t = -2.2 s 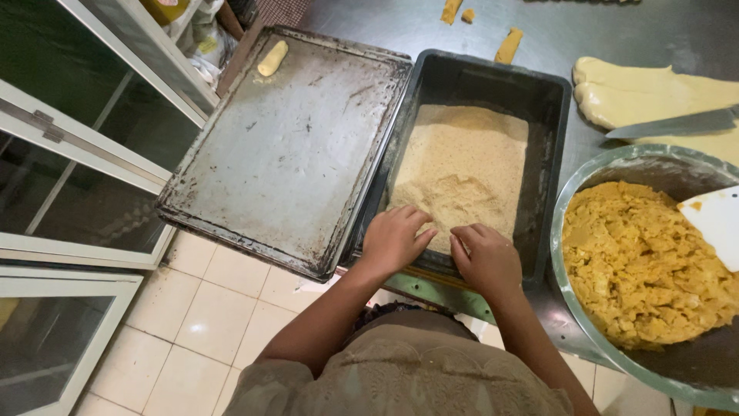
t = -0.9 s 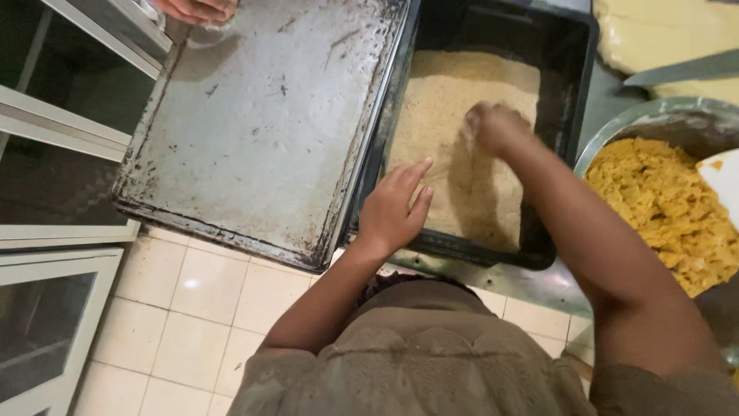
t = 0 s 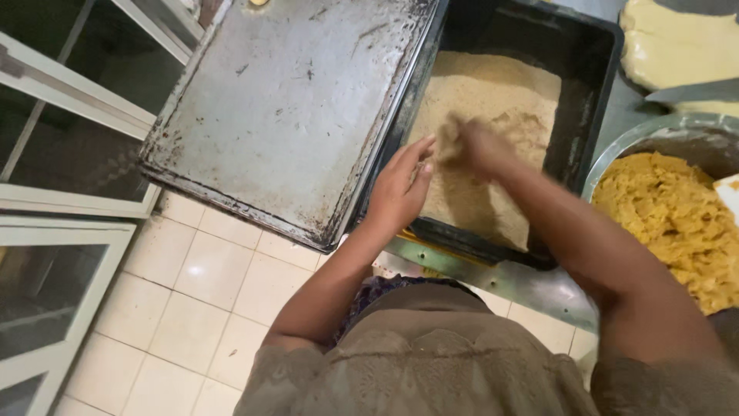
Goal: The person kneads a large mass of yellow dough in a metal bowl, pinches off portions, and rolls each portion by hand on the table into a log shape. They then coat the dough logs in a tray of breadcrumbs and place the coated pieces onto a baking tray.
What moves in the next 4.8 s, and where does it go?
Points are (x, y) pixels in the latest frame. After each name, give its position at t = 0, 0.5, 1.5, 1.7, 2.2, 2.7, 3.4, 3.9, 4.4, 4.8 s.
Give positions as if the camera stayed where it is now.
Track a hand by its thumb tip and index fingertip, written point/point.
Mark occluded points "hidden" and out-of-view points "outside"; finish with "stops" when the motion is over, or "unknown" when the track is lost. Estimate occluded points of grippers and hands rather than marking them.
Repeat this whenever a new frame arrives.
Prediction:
pale yellow dough log: (448, 136) (462, 139) (496, 145) (491, 140) (305, 1) outside outside outside stops
left hand: (428, 167)/(431, 138) (456, 156)/(458, 126) (493, 167)/(505, 129) (485, 155)/(492, 126) (317, 13)/outside outside outside (313, 170)/(309, 155) (321, 181)/(322, 162) (325, 183)/(325, 162)
right hand: (443, 169)/(453, 127) (449, 175)/(440, 136) (514, 149)/(507, 140) (519, 150)/(512, 139) (504, 210)/(505, 174) (486, 216)/(487, 195) (486, 219)/(489, 198) (498, 201)/(504, 191) stops

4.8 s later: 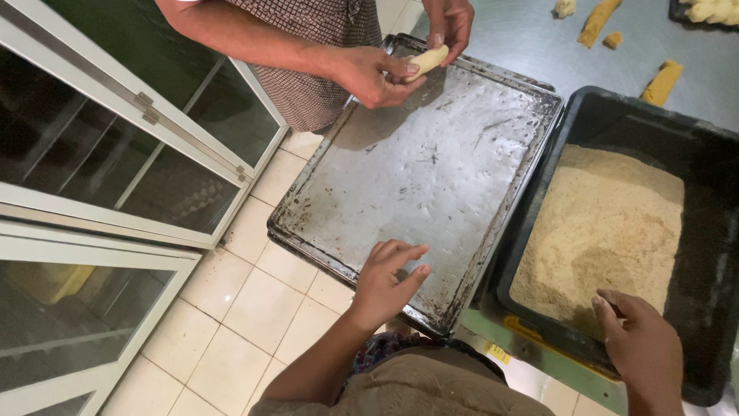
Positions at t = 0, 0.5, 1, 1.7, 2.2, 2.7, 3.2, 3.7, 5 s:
left hand: (426, 269)/(427, 248) (428, 273)/(428, 251) (429, 273)/(428, 250) (436, 274)/(435, 253) (471, 279)/(468, 254) (579, 291)/(578, 267) (561, 274)/(558, 250) (434, 115)/(426, 80) (572, 300)/(576, 244)
right hand: (597, 303)/(604, 297) (597, 302)/(602, 296) (596, 300)/(601, 293) (593, 295)/(596, 288) (586, 291)/(590, 281) (608, 290)/(606, 278) (593, 293)/(601, 277) (591, 295)/(599, 270) (591, 287)/(592, 267)

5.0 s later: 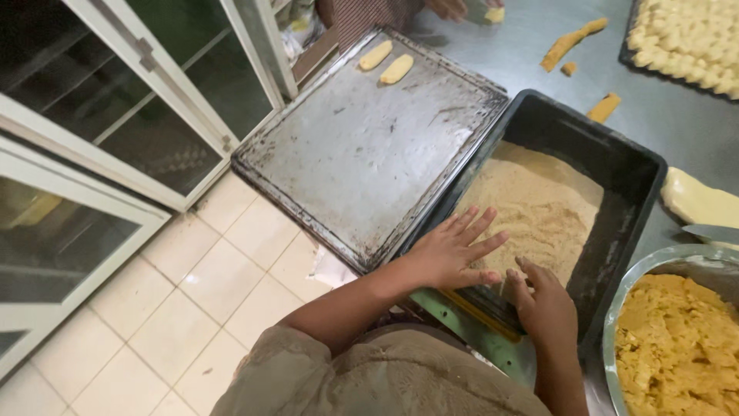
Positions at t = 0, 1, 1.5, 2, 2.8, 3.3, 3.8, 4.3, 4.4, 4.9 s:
left hand: (494, 281)/(506, 233) (479, 276)/(481, 240) (476, 276)/(474, 244) (468, 263)/(461, 258) (476, 265)/(469, 261) (484, 273)/(478, 262) (488, 276)/(484, 265) (486, 275)/(482, 265) stops
right hand: (513, 274)/(519, 259) (523, 275)/(523, 259) (503, 278)/(514, 292) (502, 281)/(506, 279) (500, 281)/(509, 267) (498, 282)/(511, 257) (500, 282)/(507, 264) (497, 283)/(500, 274) (496, 282)/(498, 280) (493, 280)/(494, 282)

